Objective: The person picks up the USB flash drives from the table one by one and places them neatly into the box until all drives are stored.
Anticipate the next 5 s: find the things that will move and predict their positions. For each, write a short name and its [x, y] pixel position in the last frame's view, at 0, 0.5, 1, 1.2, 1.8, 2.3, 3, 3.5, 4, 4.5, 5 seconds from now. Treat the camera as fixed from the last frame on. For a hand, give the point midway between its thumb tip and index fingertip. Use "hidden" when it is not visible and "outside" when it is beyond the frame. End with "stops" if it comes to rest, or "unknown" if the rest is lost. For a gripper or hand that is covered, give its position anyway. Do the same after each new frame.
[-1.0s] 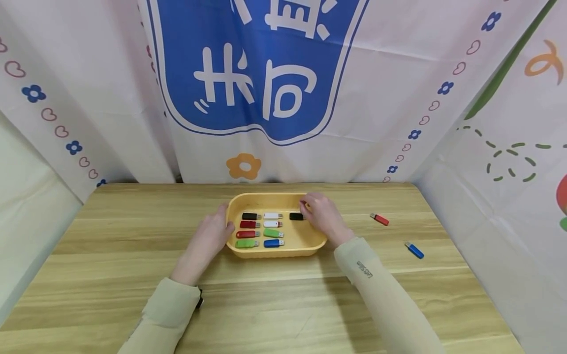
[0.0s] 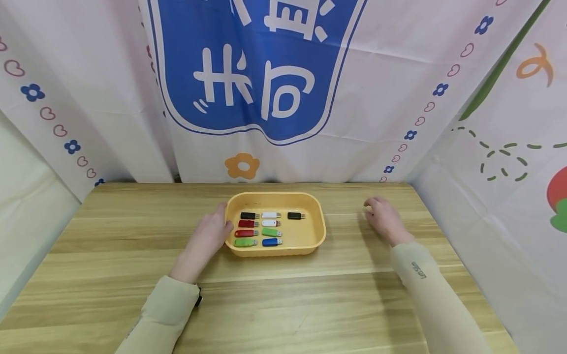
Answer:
red USB flash drive: hidden hidden [374, 217] [375, 218] [372, 220] [364, 214] [350, 205] [341, 201] [335, 199] [329, 199] [320, 200]
right hand: [358, 208] [364, 215] [364, 218] [362, 219] [365, 219] [358, 215] [344, 206] [335, 202] [330, 199] [323, 200] [314, 201]

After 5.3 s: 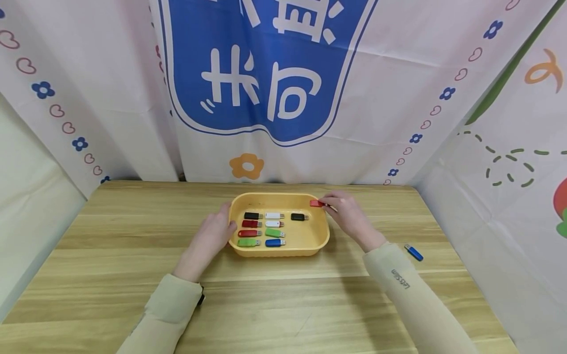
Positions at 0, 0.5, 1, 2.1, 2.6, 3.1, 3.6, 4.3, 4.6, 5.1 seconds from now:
red USB flash drive: [318, 204] [311, 208] [305, 213] [298, 223] stops
right hand: [312, 204] [306, 208] [299, 214] [292, 223] [292, 224] [294, 226] [294, 226] [293, 224] [293, 218] [300, 212]

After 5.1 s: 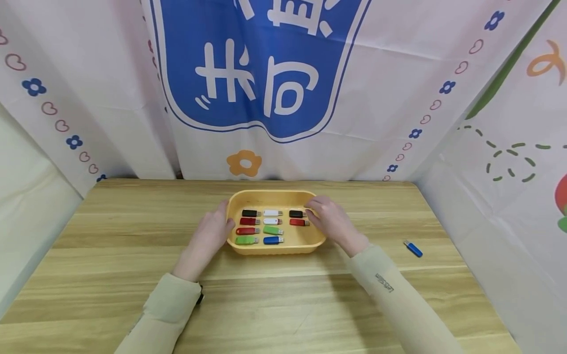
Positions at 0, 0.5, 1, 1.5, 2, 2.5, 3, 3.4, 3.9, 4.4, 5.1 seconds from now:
blue USB flash drive: [413, 249] [413, 249] [413, 249] [412, 248] [412, 246] [399, 240] [387, 235] [387, 232] [385, 230] [379, 227] [363, 217]
right hand: [298, 210] [320, 209] [353, 213] [383, 227] [404, 245] [394, 242] [378, 236] [372, 234] [378, 231] [373, 228] [358, 219]

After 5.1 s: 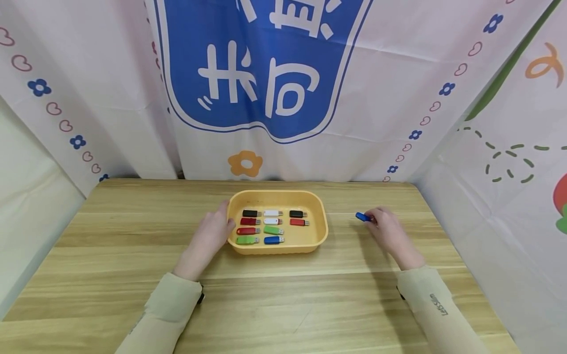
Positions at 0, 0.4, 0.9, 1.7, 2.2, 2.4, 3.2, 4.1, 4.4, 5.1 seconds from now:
blue USB flash drive: [363, 217] [353, 216] [342, 212] [325, 215] [312, 218] [306, 219] [299, 228] stops
right hand: [358, 219] [348, 217] [336, 213] [318, 217] [306, 218] [300, 220] [292, 228] [292, 231] stops

